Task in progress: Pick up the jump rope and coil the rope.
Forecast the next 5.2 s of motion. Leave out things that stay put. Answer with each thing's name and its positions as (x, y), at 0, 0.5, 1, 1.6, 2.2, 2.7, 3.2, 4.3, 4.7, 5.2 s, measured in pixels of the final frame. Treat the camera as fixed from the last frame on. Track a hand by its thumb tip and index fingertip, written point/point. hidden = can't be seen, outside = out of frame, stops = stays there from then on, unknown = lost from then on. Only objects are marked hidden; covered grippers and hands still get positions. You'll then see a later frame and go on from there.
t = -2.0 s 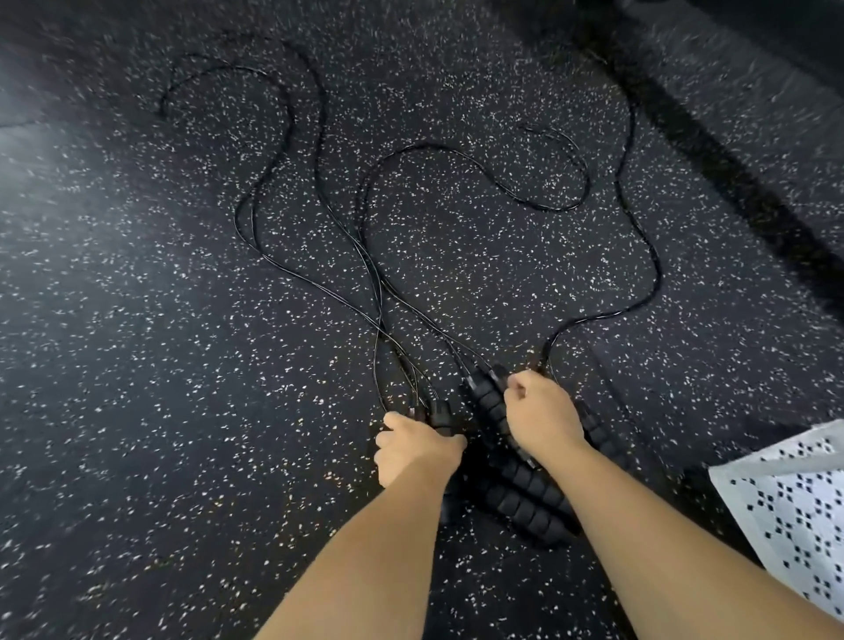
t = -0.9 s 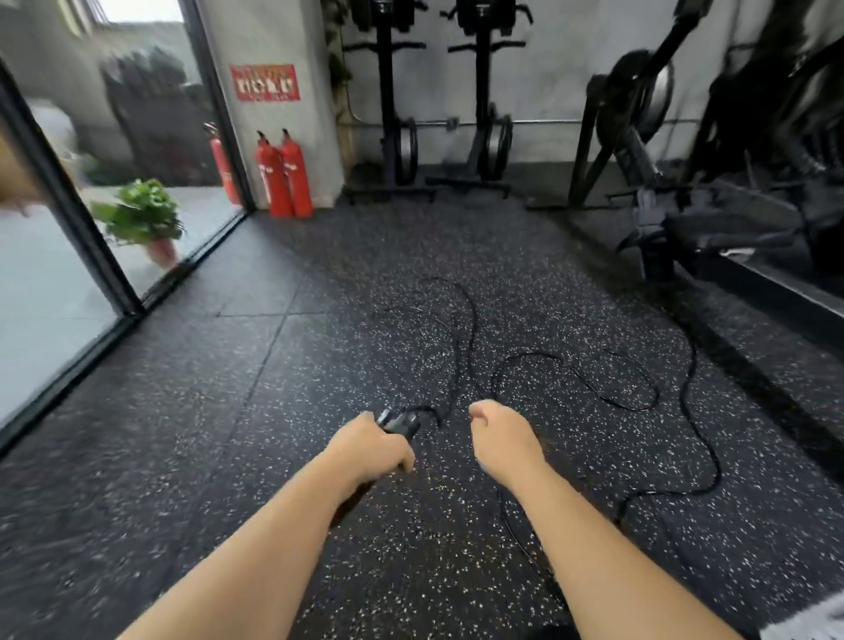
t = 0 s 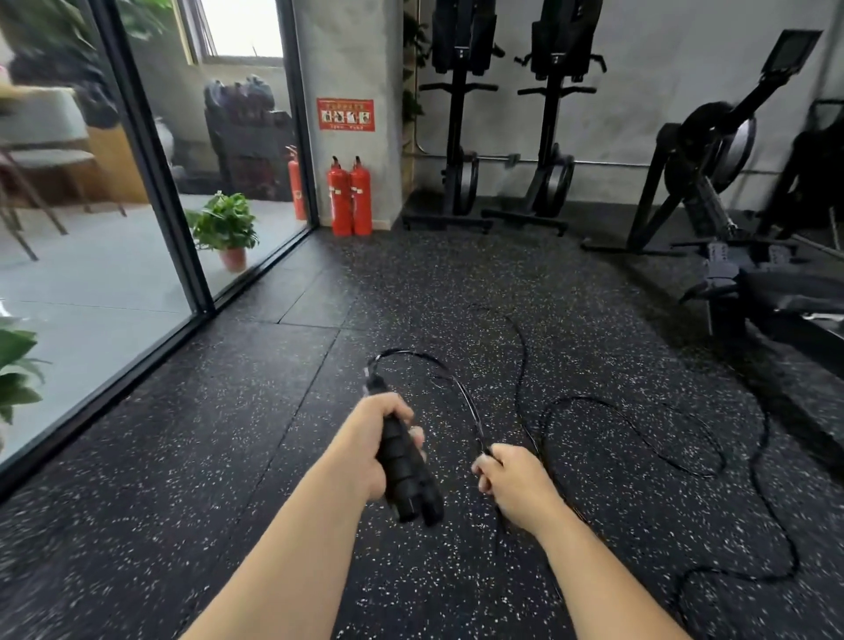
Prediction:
black jump rope with foam handles: (404, 462) (434, 445) (382, 425) (403, 391) (340, 333) (334, 296) (333, 277) (356, 278) (346, 291) (346, 376)
left hand: (421, 424)/(415, 421) (448, 405)/(456, 395) (381, 389)/(384, 384) (409, 349)/(413, 342) (355, 279)/(340, 274) (345, 229)/(324, 214) (340, 213)/(317, 203) (351, 219)/(337, 219) (346, 237)/(332, 239) (395, 349)/(392, 346)
right hand: (486, 460)/(479, 482) (461, 474)/(461, 497) (509, 466)/(507, 489) (490, 457)/(493, 478) (554, 417)/(544, 417) (592, 433)/(583, 436) (608, 418)/(601, 430) (568, 382)/(542, 391) (561, 364)/(550, 380) (571, 383)/(575, 373)

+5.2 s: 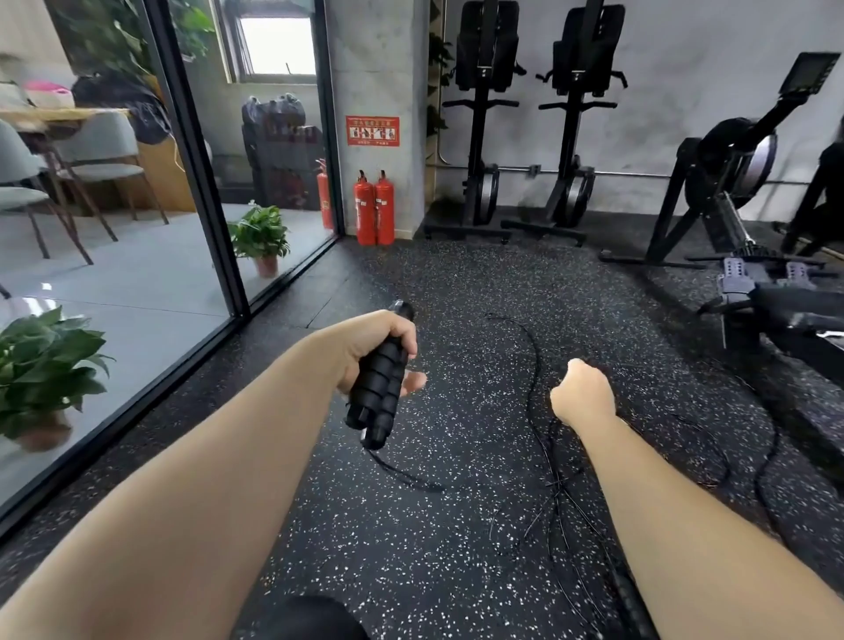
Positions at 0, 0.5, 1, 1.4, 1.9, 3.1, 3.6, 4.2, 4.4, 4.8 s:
black jump rope with foam handles: (380, 379) (408, 432) (452, 430) (463, 440) (447, 441) (459, 424) (470, 432) (428, 445) (450, 444) (451, 446)
left hand: (418, 359)/(415, 356) (439, 437)/(438, 436) (444, 453)/(436, 421) (461, 470)/(462, 431) (450, 477)/(441, 440) (463, 448)/(458, 413) (483, 462)/(469, 436) (467, 440)/(452, 420) (483, 441)/(473, 415) (485, 443)/(482, 415)
right hand: (566, 390)/(570, 382) (528, 375)/(523, 392) (489, 397)/(510, 432) (505, 389)/(520, 428) (488, 421)/(508, 455) (480, 393)/(486, 410) (493, 370)/(528, 415) (540, 368)/(536, 395) (510, 373)/(511, 410) (472, 412)/(478, 443)

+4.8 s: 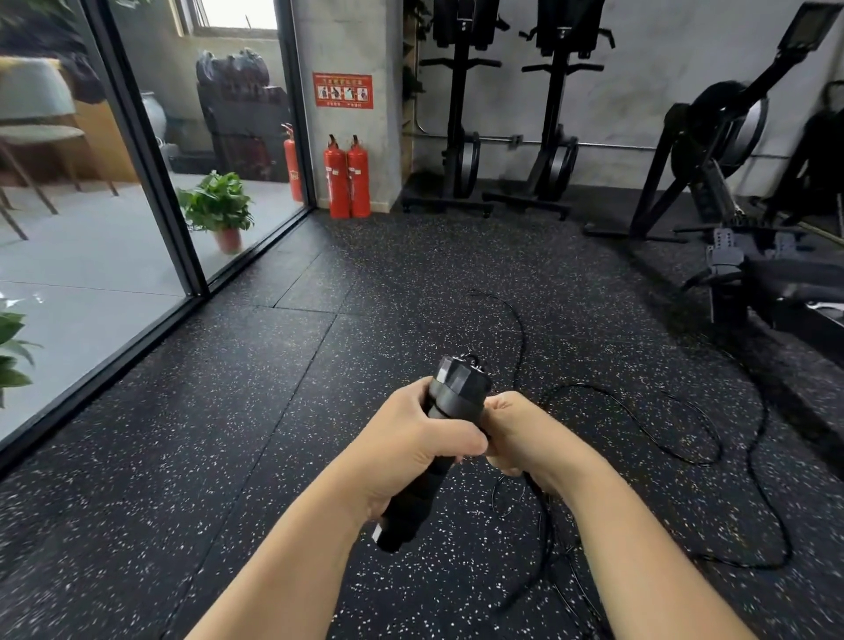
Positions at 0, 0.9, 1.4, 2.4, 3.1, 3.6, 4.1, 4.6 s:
black jump rope with foam handles: (433, 451) (381, 403) (459, 489) (392, 400) (375, 442) (392, 426) (341, 410) (449, 463)
left hand: (479, 451)/(472, 410) (398, 413)/(368, 414) (463, 483)/(462, 459) (410, 434)/(391, 419) (422, 459)/(410, 425) (436, 444)/(416, 406) (377, 415)/(354, 394) (444, 462)/(447, 430)
right hand: (458, 404)/(467, 446) (420, 399)/(474, 435) (428, 378)/(490, 424) (393, 409)/(412, 440) (405, 387)/(403, 418) (420, 386)/(415, 411) (437, 409)/(462, 453) (439, 384)/(500, 422)

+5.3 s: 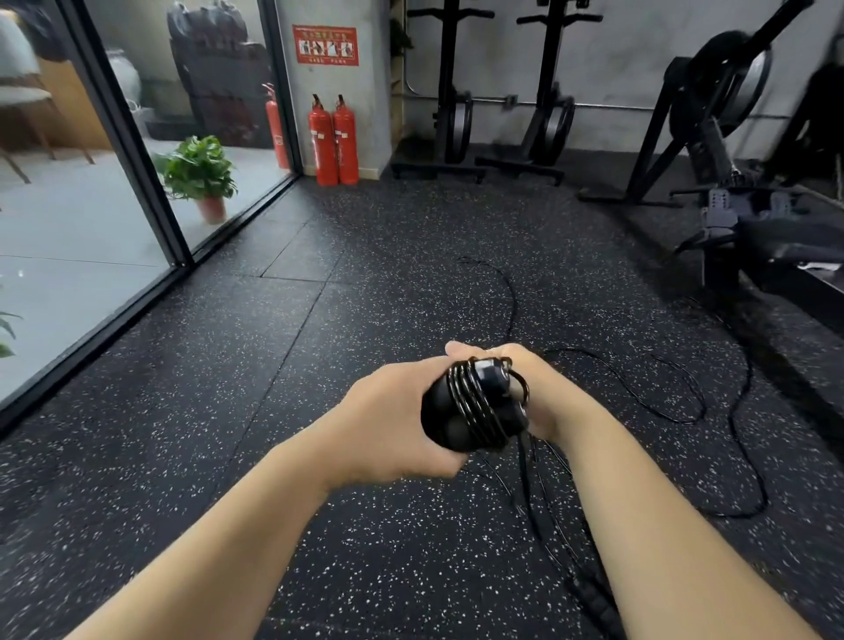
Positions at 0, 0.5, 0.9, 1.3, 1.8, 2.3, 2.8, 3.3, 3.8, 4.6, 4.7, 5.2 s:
black jump rope with foam handles: (468, 404) (376, 366) (348, 365) (426, 395) (472, 423) (421, 358) (418, 344) (458, 359) (467, 385) (526, 468) (529, 470) (503, 363)
left hand: (459, 453)/(459, 413) (405, 385)/(387, 369) (381, 380)/(366, 373) (417, 413)/(405, 388) (465, 452)/(471, 409) (454, 386)/(428, 368) (449, 372)/(411, 356) (483, 405)/(458, 358) (478, 425)/(449, 396) (483, 461)/(494, 439) (479, 470)/(490, 447) (484, 426)/(474, 389)
right hand: (441, 354)/(458, 387) (449, 356)/(457, 401) (425, 355)/(458, 399) (408, 336)/(456, 378) (441, 345)/(478, 383) (446, 346)/(448, 380) (429, 332)/(449, 384) (479, 337)/(487, 398) (513, 419)/(513, 425) (517, 355)/(577, 404) (506, 362)/(575, 405) (546, 382)/(539, 396)

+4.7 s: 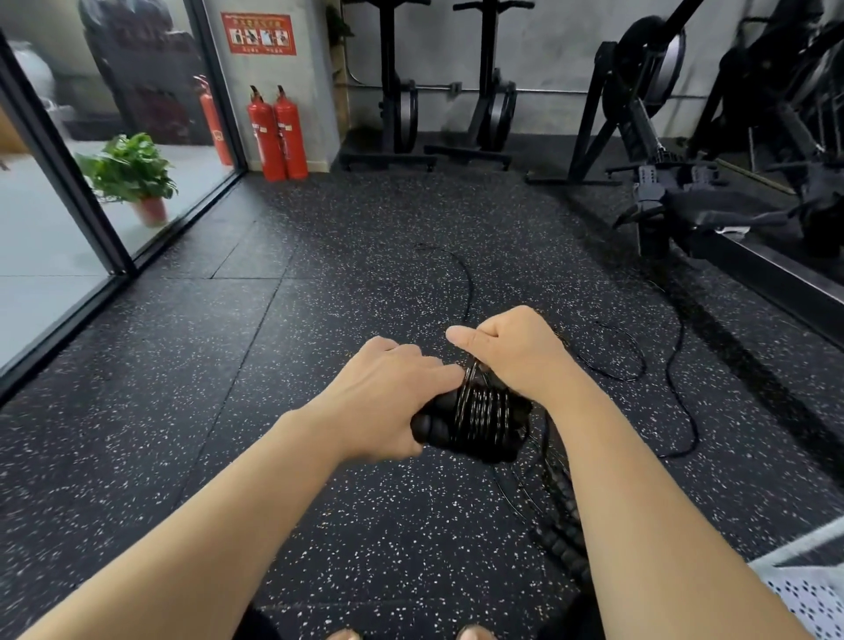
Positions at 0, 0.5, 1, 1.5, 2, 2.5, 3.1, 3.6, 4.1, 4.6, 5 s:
black jump rope with foam handles: (470, 418) (443, 329) (383, 312) (353, 327) (436, 403) (442, 371) (333, 306) (345, 312) (450, 405) (460, 343) (414, 297)
left hand: (427, 426)/(434, 402) (429, 386)/(418, 354) (395, 356)/(375, 338) (350, 363)/(328, 342) (402, 397)/(423, 372) (419, 413)/(445, 325) (352, 345)/(334, 328) (343, 353)/(318, 342) (423, 403)/(426, 386) (435, 395)/(439, 329) (409, 349)/(398, 335)
right hand: (444, 326)/(505, 356) (485, 344)/(478, 356) (435, 337)/(444, 384) (389, 324)/(438, 360) (426, 301)/(452, 343) (445, 360)/(440, 371) (397, 340)/(421, 381) (384, 323)/(420, 349) (409, 347)/(454, 360) (452, 339)/(466, 347) (434, 314)/(462, 359)

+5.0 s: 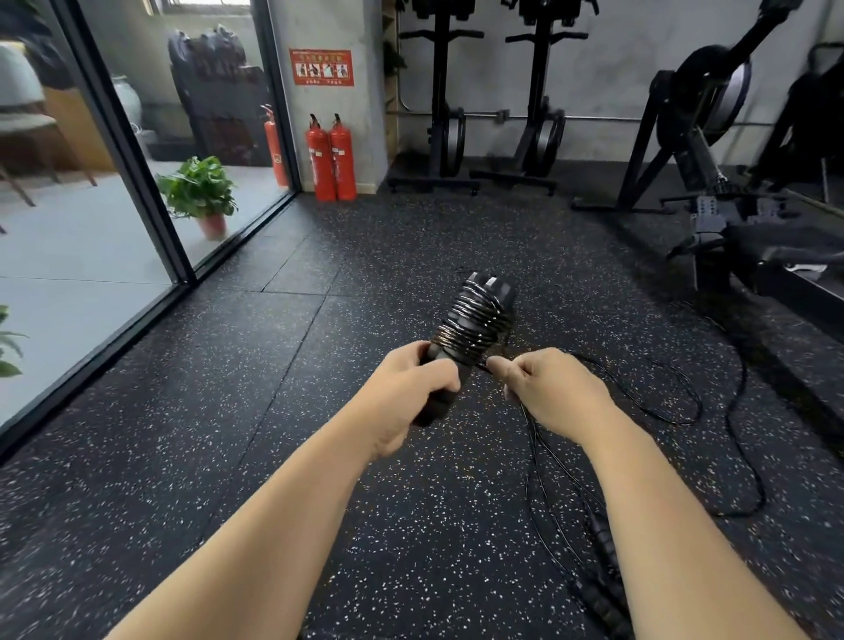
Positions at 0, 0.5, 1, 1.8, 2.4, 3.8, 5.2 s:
black jump rope with foam handles: (468, 333) (417, 328) (477, 347) (475, 347) (423, 337) (405, 346) (380, 353)
left hand: (462, 387)/(451, 371) (417, 370)/(392, 351) (450, 387)/(433, 356) (477, 362)/(441, 321) (450, 374)/(448, 356) (431, 366)/(439, 356) (398, 361)/(410, 369)
right hand: (487, 351)/(513, 399) (462, 377)/(482, 400) (452, 324)/(455, 409) (475, 328)/(514, 371) (443, 365)/(448, 367) (426, 337)/(431, 358) (375, 383)/(388, 334)

